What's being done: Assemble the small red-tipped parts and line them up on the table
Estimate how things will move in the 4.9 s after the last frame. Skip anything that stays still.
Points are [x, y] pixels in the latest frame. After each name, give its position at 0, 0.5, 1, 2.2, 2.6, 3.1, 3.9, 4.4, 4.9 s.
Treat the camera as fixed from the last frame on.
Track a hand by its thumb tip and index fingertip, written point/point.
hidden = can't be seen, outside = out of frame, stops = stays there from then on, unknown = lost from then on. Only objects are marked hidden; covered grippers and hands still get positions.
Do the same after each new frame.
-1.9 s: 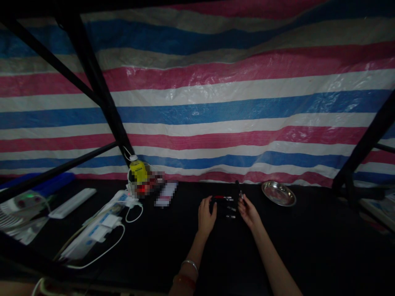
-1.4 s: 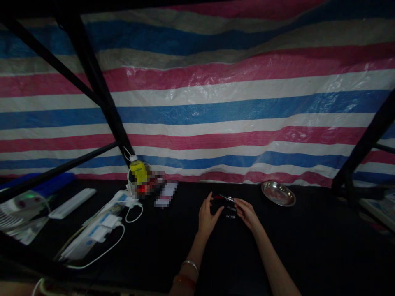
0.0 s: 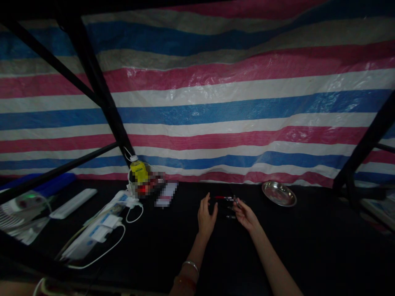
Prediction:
black pen: [233, 195] [225, 205] [222, 203] [228, 209] [228, 207] [227, 206] [235, 196] [226, 204] [223, 203]
left hand: [215, 204]/[209, 193] [219, 207]/[216, 197] [216, 204]/[217, 202] [215, 210]/[222, 207] [221, 211]/[226, 205] [221, 210]/[224, 208] [216, 205]/[213, 195] [219, 207]/[218, 199] [218, 207]/[219, 204]
right hand: [237, 200]/[235, 201] [231, 204]/[231, 209] unknown

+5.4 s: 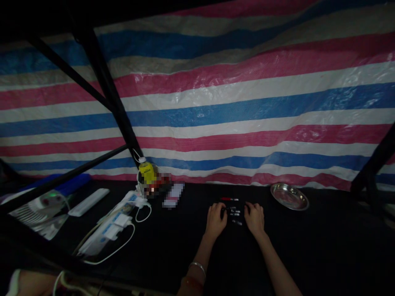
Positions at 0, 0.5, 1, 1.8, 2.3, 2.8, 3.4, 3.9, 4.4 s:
red pen: [230, 199] [230, 199] [230, 199] [230, 191] [231, 195] [220, 206] [221, 202] [225, 201] [225, 203]
left hand: [224, 211]/[226, 208] [223, 213]/[227, 209] [221, 212]/[225, 209] [208, 201]/[209, 204] [210, 200]/[211, 202] [213, 201]/[215, 205] [219, 203]/[220, 201] [221, 202]/[224, 199] [219, 201]/[224, 200]
right hand: [246, 206]/[246, 202] [246, 208]/[246, 204] [246, 208]/[245, 204] [233, 195]/[232, 196] [236, 201]/[232, 202] [233, 203]/[230, 204] [256, 200]/[261, 192] [256, 199]/[262, 192] [251, 203]/[252, 197]

